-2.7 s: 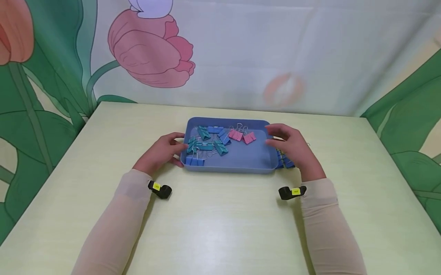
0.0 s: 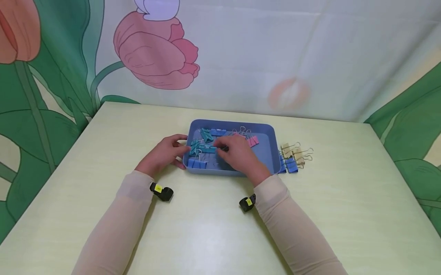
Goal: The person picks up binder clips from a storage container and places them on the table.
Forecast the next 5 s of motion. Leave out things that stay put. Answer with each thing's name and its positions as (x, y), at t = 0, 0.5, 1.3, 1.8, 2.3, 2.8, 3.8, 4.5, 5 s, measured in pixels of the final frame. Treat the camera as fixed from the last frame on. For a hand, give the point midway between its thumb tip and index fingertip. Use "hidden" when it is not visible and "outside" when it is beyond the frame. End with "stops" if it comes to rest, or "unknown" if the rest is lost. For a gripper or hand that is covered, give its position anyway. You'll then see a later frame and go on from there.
teal binder clip: hidden (221, 153) (247, 145) (272, 145) (293, 145) (311, 145) (320, 154) (311, 162) (311, 162)
right hand: (211, 148) (218, 146) (244, 141) (270, 143) (290, 145) (303, 147) (312, 156) (304, 161) (304, 163)

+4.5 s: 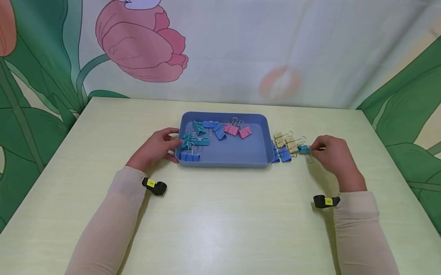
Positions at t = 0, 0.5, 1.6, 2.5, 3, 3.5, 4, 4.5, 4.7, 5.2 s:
right hand: (297, 150) (297, 151) (280, 141) (248, 135) (234, 135) (220, 136) (210, 138) (192, 145) (188, 146) (185, 146)

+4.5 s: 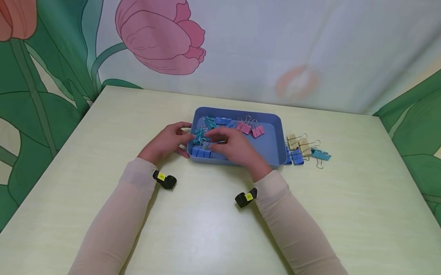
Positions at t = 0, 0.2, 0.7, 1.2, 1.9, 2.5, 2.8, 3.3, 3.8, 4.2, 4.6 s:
blue binder clip: (201, 154) (201, 154) (201, 154) (199, 152) (208, 146) (234, 139) (246, 138) (270, 140) (289, 147) (297, 153) (300, 160)
right hand: (204, 141) (200, 141) (197, 141) (197, 142) (208, 138) (234, 133) (246, 133) (270, 136) (288, 142) (296, 147) (297, 154)

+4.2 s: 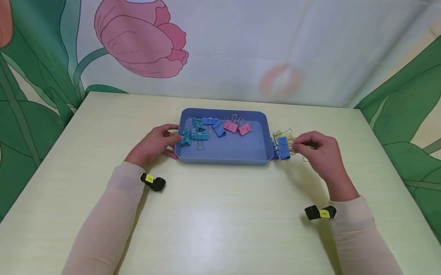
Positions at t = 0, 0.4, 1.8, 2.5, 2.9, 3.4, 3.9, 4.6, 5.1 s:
blue binder clip: (283, 147) (286, 154) (275, 169) (277, 167) stops
right hand: (281, 142) (283, 149) (273, 156) (275, 154) (275, 154) (279, 147) (267, 135) (256, 126) (244, 121)

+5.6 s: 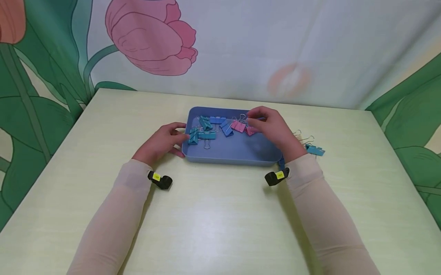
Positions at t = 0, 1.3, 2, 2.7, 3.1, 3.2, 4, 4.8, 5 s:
blue binder clip: (227, 128) (226, 130) (224, 136) (220, 129) (228, 127) (232, 127) (271, 129) (310, 147) (311, 151)
pink binder clip: (238, 126) hidden hidden (238, 134) (245, 136) stops
right hand: (239, 120) (223, 123) (224, 126) (223, 122) (232, 120) (236, 121) (272, 124) (306, 140) (307, 142)

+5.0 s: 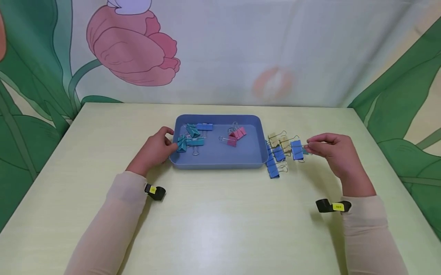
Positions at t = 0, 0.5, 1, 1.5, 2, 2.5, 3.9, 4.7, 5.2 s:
blue binder clip: (297, 150) (294, 162) (288, 168) stops
right hand: (292, 142) (289, 150) (284, 156) (281, 158) (282, 157) (283, 156) (239, 131) (223, 134) (221, 137)

